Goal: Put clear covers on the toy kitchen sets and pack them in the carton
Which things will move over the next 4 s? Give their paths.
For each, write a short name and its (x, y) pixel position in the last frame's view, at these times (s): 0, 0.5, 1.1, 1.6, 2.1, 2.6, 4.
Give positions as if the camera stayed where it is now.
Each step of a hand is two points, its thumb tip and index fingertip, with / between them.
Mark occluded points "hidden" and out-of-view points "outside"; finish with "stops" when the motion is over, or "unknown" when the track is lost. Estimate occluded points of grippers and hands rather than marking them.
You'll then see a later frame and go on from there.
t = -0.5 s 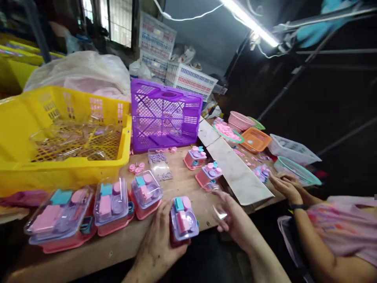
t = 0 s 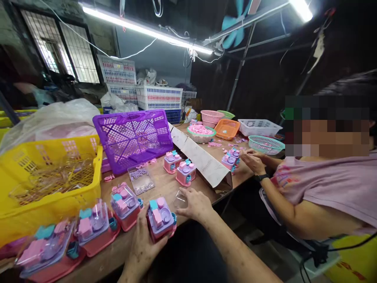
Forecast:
pink toy kitchen set: (160, 218) (161, 215) (163, 213) (157, 214) (159, 214) (161, 214) (139, 201)
clear plastic cover: (181, 199) (178, 194) (158, 205) (148, 211) (151, 212) (155, 211) hidden
left hand: (166, 228)/(147, 203) (172, 228)/(142, 204) (173, 229)/(143, 203) (173, 229)/(147, 203) (170, 229)/(150, 204) (173, 230)/(150, 204) (159, 233)/(161, 223)
right hand: (176, 211)/(178, 190) (178, 186)/(174, 177) (149, 211)/(148, 193) (148, 212)/(143, 200) (149, 213)/(147, 201) (150, 211)/(151, 203) (147, 183)/(142, 180)

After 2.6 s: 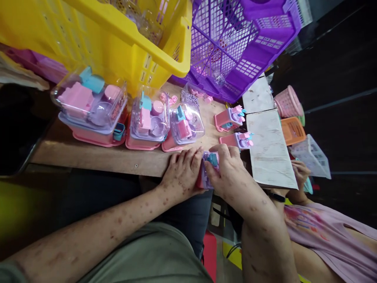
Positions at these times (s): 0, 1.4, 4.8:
pink toy kitchen set: (209, 169) (204, 145) hidden
left hand: (204, 185)/(202, 150) (199, 183)/(207, 178) unknown
right hand: (207, 161)/(208, 152) (258, 141)/(249, 129) unknown

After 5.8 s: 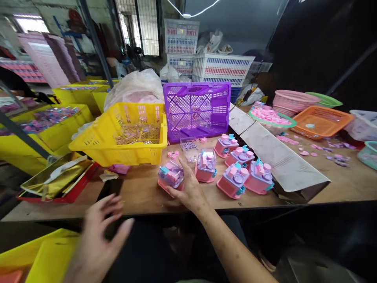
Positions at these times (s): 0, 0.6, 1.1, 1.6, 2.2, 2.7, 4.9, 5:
pink toy kitchen set: (171, 177) (180, 185) outside outside outside outside outside outside
pink toy kitchen set: (206, 166) hidden hidden outside outside (27, 272) hidden hidden
left hand: (135, 208)/(119, 189) (174, 204)/(172, 175) outside outside outside outside (59, 259)/(32, 259) (56, 266)/(25, 264)

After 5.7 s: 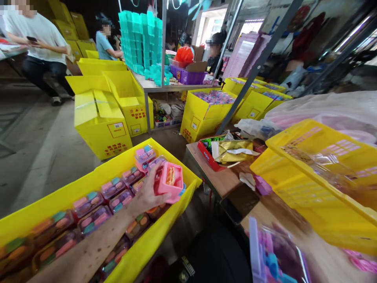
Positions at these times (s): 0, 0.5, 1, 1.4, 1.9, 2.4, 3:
pink toy kitchen set: hidden (211, 258) outside outside outside outside outside
left hand: (171, 198)/(164, 163) (182, 279)/(216, 201) outside/(349, 255) outside/(351, 272) outside/(367, 282) outside/(348, 257) outside/(373, 282)

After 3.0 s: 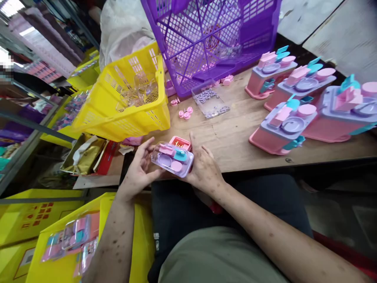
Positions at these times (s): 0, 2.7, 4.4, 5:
pink toy kitchen set: (87, 256) (93, 252) (86, 228) (91, 227)
pink toy kitchen set: (174, 157) (100, 226) (68, 237) (75, 230)
left hand: (167, 172)/(156, 142) (97, 261)/(82, 256) (87, 228)/(98, 221) (66, 255)/(96, 232)
right hand: (175, 171)/(192, 132) (87, 242)/(101, 213) (72, 251)/(54, 217) (75, 245)/(72, 210)

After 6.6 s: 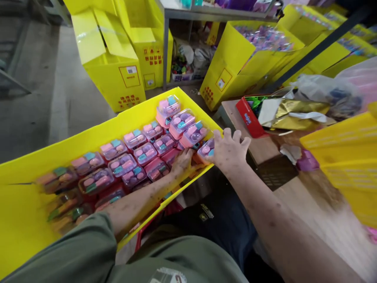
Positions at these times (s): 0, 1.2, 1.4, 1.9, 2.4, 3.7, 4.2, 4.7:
pink toy kitchen set: (207, 151) (204, 153) (203, 153) (204, 153) (214, 146) (213, 149) (213, 149) hidden
left hand: (202, 164)/(196, 154) (204, 167)/(197, 151) (204, 166)/(197, 151) (204, 166)/(197, 150) (214, 161)/(207, 137) (205, 165)/(195, 161) unknown
right hand: (207, 155)/(213, 133) (202, 160)/(209, 138) (201, 159)/(208, 137) (203, 160)/(209, 132) (211, 150)/(221, 133) (212, 152)/(229, 130) (265, 271)/(255, 249) unknown

